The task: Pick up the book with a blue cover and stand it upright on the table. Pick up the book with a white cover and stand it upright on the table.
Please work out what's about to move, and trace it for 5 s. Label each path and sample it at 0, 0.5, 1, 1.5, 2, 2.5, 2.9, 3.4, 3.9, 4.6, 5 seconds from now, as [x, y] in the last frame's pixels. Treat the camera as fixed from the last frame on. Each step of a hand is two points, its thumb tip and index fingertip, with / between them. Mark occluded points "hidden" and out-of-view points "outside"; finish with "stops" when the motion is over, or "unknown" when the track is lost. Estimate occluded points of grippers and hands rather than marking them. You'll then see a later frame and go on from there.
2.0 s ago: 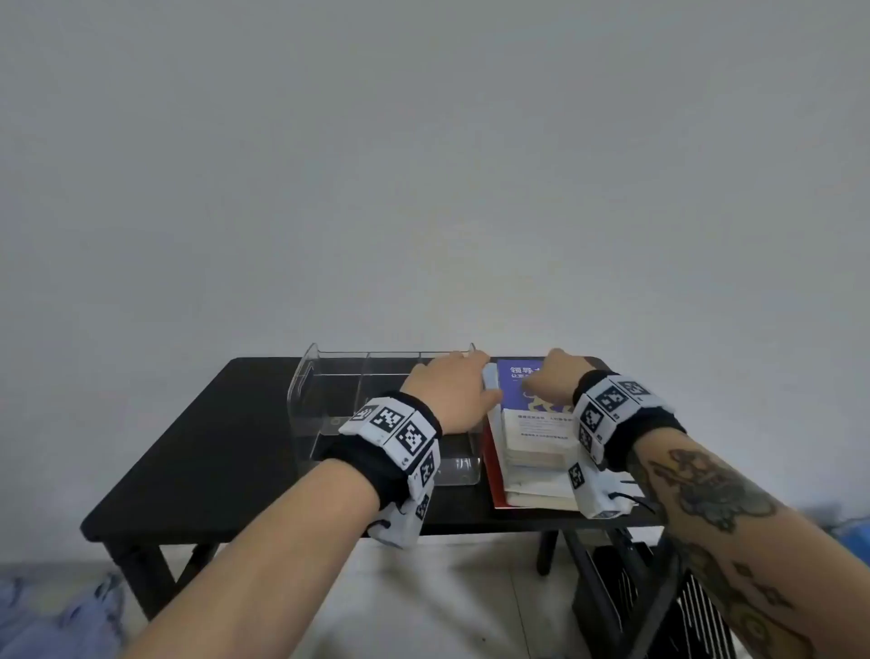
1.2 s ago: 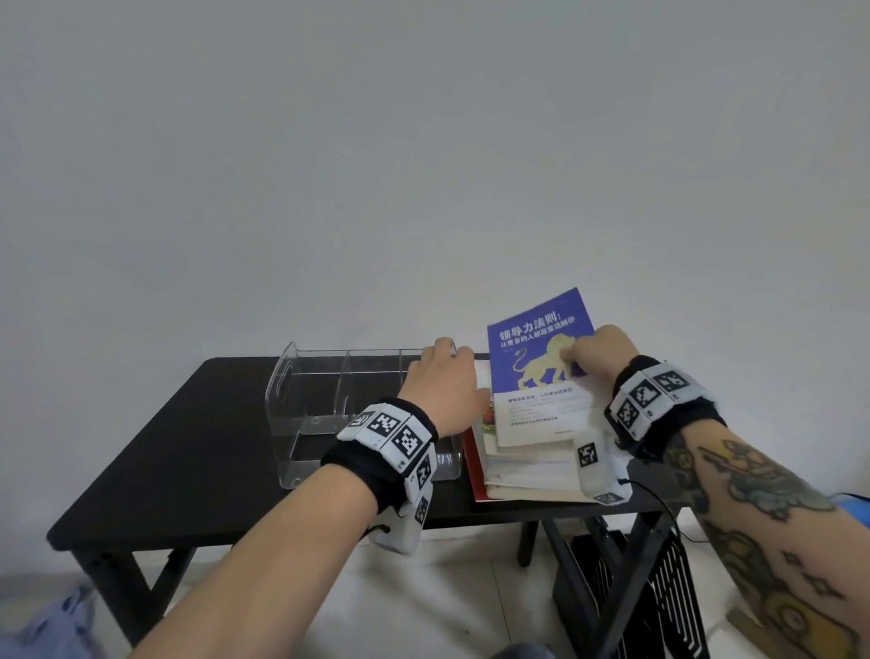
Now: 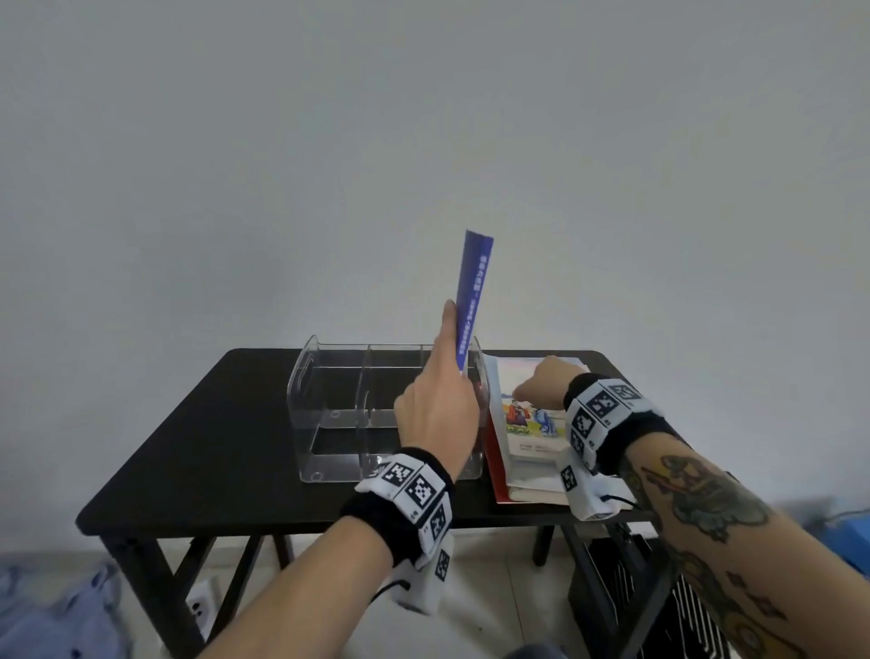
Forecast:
blue book with lion cover: [470, 306] [474, 352] [491, 370] [490, 368] [494, 391] [491, 413] [489, 426] hidden hidden [498, 383] [496, 382]
white book with cartoon and pink edge: [540, 410] [551, 413] [579, 350] [574, 209] [500, 272] [480, 304] [486, 312] [489, 337] [481, 353] [482, 373] [481, 373]
light blue textbook: [530, 466] [530, 466] [530, 466] [530, 466] [530, 466] [530, 466] [530, 466] [530, 466] [530, 466] [530, 466] [564, 419]
left hand: [467, 365]/[438, 298] [488, 393]/[454, 350] [505, 447]/[478, 377] [510, 450]/[479, 370] [491, 450]/[477, 375] [500, 438]/[486, 374] [495, 435]/[477, 389] [482, 451]/[485, 416] [484, 453]/[487, 432] [496, 457]/[477, 395] [500, 469]/[474, 392]
right hand: [518, 392]/[538, 397] [549, 408]/[593, 393] [607, 307]/[614, 318] [581, 235]/[569, 266] [510, 282]/[514, 304] [485, 324]/[488, 316] [487, 352]/[495, 324] [483, 381]/[497, 315] [476, 383]/[494, 318] [569, 400]/[594, 381] [577, 418]/[617, 407]

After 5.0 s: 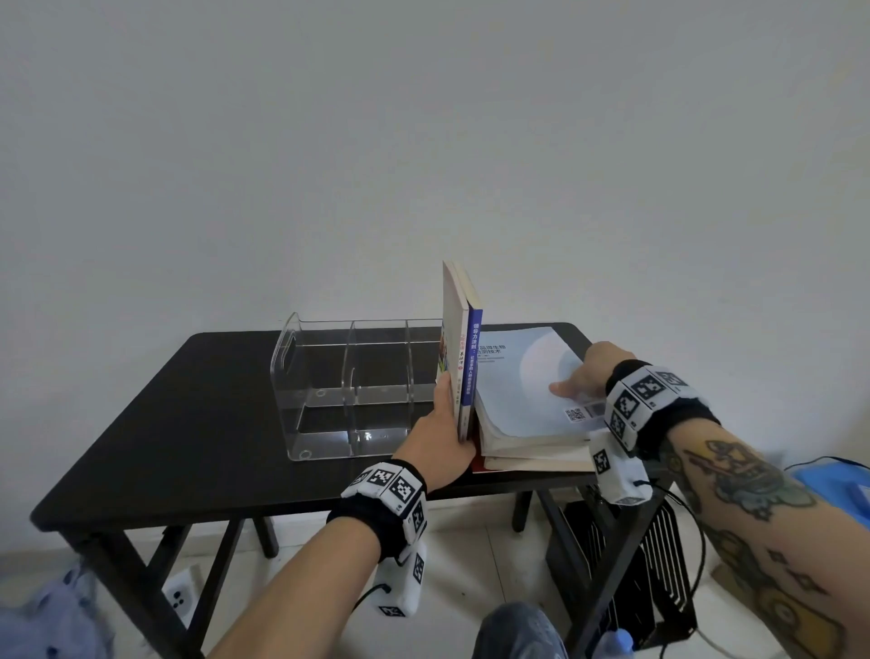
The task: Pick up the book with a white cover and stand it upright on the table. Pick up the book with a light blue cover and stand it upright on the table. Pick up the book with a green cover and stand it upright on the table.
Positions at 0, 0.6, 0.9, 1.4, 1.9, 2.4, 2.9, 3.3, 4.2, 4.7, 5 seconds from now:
white book with cartoon and pink edge: [455, 347] [457, 346] [457, 348] [458, 350] [456, 395] hidden hidden hidden hidden hidden hidden
light blue textbook: [536, 385] [529, 284] [562, 151] [522, 150] [446, 261] [427, 277] [438, 306] [444, 319] [447, 336] stops
green illustrated book: hidden [541, 391] [541, 391] [541, 391] [541, 391] [541, 391] [541, 391] [541, 391] [541, 391] [554, 381] [592, 202]
left hand: [476, 440]/[449, 365] [478, 440]/[445, 359] [481, 439]/[448, 358] [478, 439]/[448, 360] [485, 415]/[423, 351] [480, 400]/[463, 357] [461, 425]/[443, 377] [468, 445]/[443, 389] [472, 424]/[439, 367] stops
right hand: [550, 387]/[588, 375] [563, 271]/[573, 267] [536, 219]/[539, 213] [493, 236]/[493, 236] [457, 297]/[470, 284] [443, 335]/[456, 291] [429, 355]/[465, 278] [430, 351]/[463, 298] [506, 388]/[570, 381] [599, 358]/[606, 368] [604, 233]/[605, 238]

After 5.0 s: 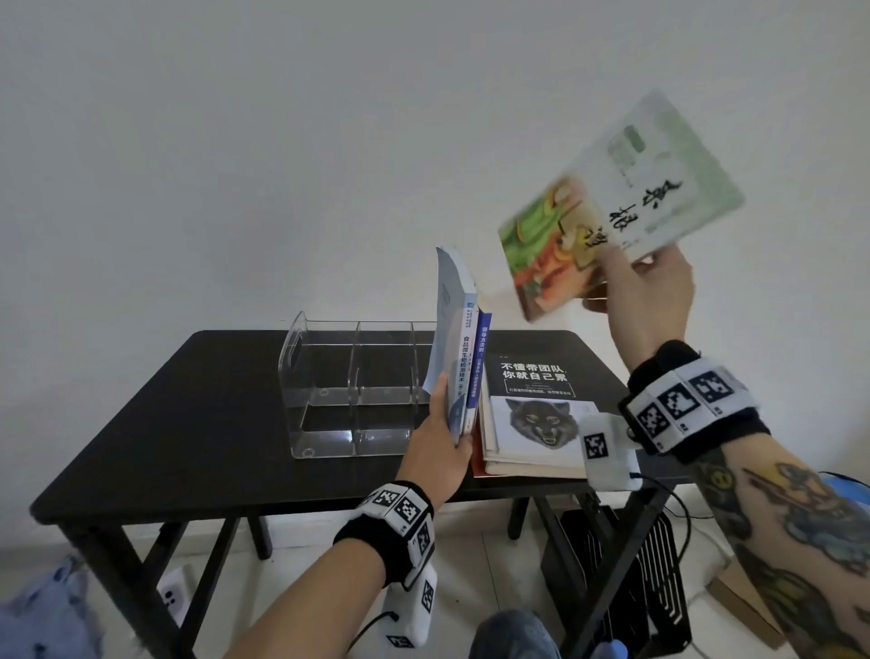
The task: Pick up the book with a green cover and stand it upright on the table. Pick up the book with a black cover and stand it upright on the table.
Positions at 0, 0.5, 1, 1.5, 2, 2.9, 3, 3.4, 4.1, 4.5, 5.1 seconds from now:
light blue textbook: [454, 341] [457, 375] [456, 414] [436, 279] stops
green illustrated book: [614, 211] [466, 218] [440, 299] [447, 333] [449, 346] [447, 342] [444, 343] [440, 342] hidden hidden hidden
black book with wolf cover: [538, 405] [538, 405] [538, 405] [538, 405] [538, 405] [586, 280] [606, 228] [573, 142] [441, 280] [429, 306] [434, 330]
left hand: [475, 433]/[443, 368] [475, 436]/[444, 373] [491, 409]/[446, 349] [496, 427]/[460, 376] [480, 432]/[441, 365] [472, 433]/[442, 367] [471, 433]/[441, 366] [474, 434]/[441, 365] [479, 441]/[422, 371] [493, 427]/[447, 374] [482, 428]/[475, 386]
right hand: [611, 243]/[611, 248] [490, 258]/[478, 277] [457, 332]/[462, 260] [457, 353]/[470, 277] [526, 336]/[526, 294] [609, 283]/[627, 287] [589, 278]/[599, 274] [529, 222]/[514, 240] [447, 341]/[461, 267] [441, 362]/[459, 289] [430, 374]/[464, 295]

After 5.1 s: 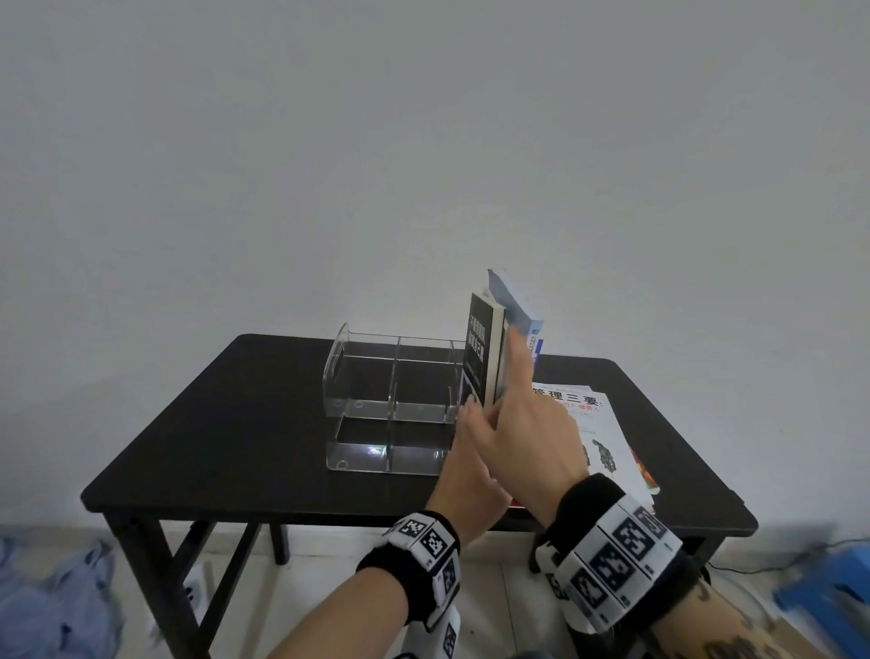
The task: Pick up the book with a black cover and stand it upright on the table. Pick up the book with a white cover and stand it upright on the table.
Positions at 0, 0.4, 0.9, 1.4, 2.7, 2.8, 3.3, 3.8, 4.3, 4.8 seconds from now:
black book with wolf cover: [483, 353] [482, 358] [465, 349] [477, 355] [479, 358] [479, 359] [479, 360] [476, 366] hidden hidden
white book with three feathers: [595, 438] [595, 438] [595, 438] [595, 438] [594, 435] [598, 440] [645, 372] [643, 206] [473, 324] [479, 339]
left hand: [521, 456]/[514, 412] [493, 471]/[475, 414] [485, 466]/[476, 405] [522, 451]/[485, 402] [512, 470]/[469, 385] [513, 469]/[469, 384] [513, 470]/[469, 386] [511, 473]/[472, 389] [517, 475]/[462, 406] [493, 497]/[471, 440]
right hand: [474, 398]/[515, 321] [503, 372]/[518, 304] [479, 367]/[480, 338] [487, 384]/[494, 321] [604, 455]/[627, 457] [607, 459]/[632, 463] [670, 358]/[683, 366] [573, 284]/[557, 295] [484, 368]/[503, 302] [483, 385]/[508, 315]

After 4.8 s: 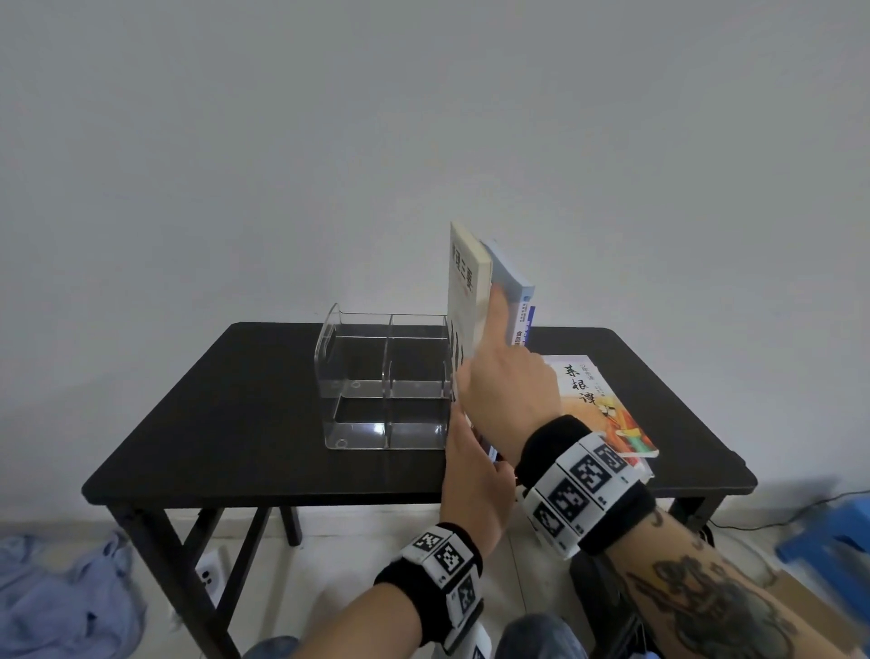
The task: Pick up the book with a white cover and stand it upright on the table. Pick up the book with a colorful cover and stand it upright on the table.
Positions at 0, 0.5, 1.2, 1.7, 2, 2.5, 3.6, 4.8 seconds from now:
white book with three feathers: [466, 310] [457, 328] [457, 337] [460, 346] [458, 350] [459, 349] hidden [469, 348]
colorful book with green-robed figure: [594, 404] [594, 404] [594, 404] [594, 404] [594, 404] [573, 407] [445, 276] [444, 313]
left hand: [493, 469]/[468, 415] [483, 437]/[484, 435] [458, 428]/[450, 429] [453, 431]/[444, 399] [465, 439]/[432, 369] [467, 436]/[442, 364] [456, 433]/[445, 372] [457, 427]/[439, 385]
right hand: [475, 358]/[497, 285] [477, 377]/[482, 272] [478, 362]/[468, 309] [491, 349]/[495, 302] [579, 379]/[593, 367] [603, 415]/[621, 421] [471, 342]/[481, 353] [439, 377]/[464, 398]

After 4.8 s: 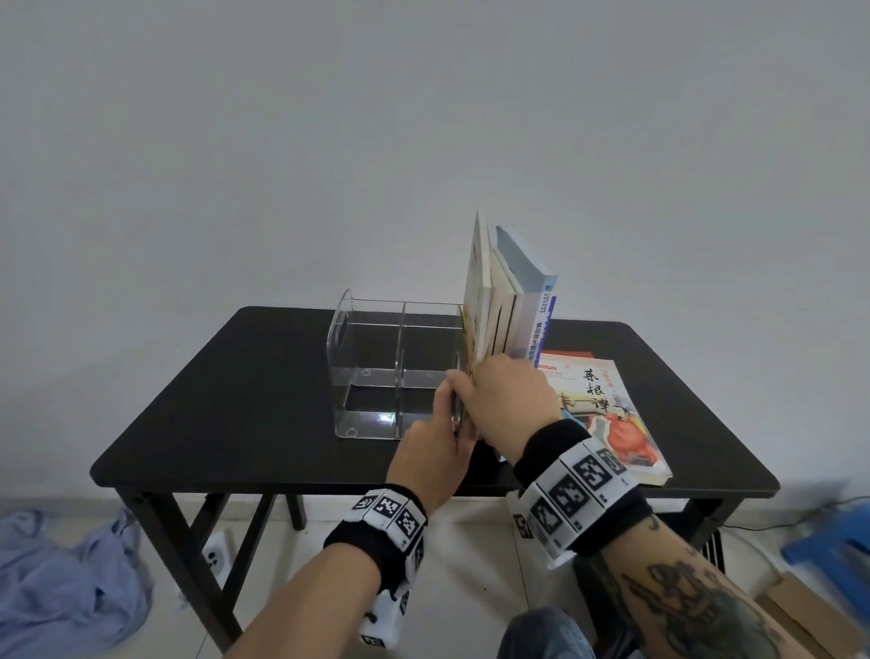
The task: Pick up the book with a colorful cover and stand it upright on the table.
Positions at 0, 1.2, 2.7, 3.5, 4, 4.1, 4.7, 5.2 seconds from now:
colorful book with green-robed figure: [477, 299] [477, 319] [475, 336] [468, 339] [466, 337] stops
colorful book with blue-robed figure: [601, 414] [601, 414] [597, 408] [679, 155] [459, 308] [456, 314] [456, 325] [459, 341]
left hand: [470, 420]/[453, 376] [468, 420]/[459, 382] [474, 418]/[465, 394] [475, 426]/[463, 403] [476, 418]/[421, 350] [476, 423]/[433, 355] [460, 424]/[450, 373] [480, 434]/[452, 369]
right hand: [455, 367]/[479, 391] [483, 340]/[475, 278] [599, 421]/[640, 419] [593, 223]/[563, 242] [463, 353]/[473, 368] [460, 365]/[467, 374] [452, 383]/[468, 398] [574, 415]/[588, 437]

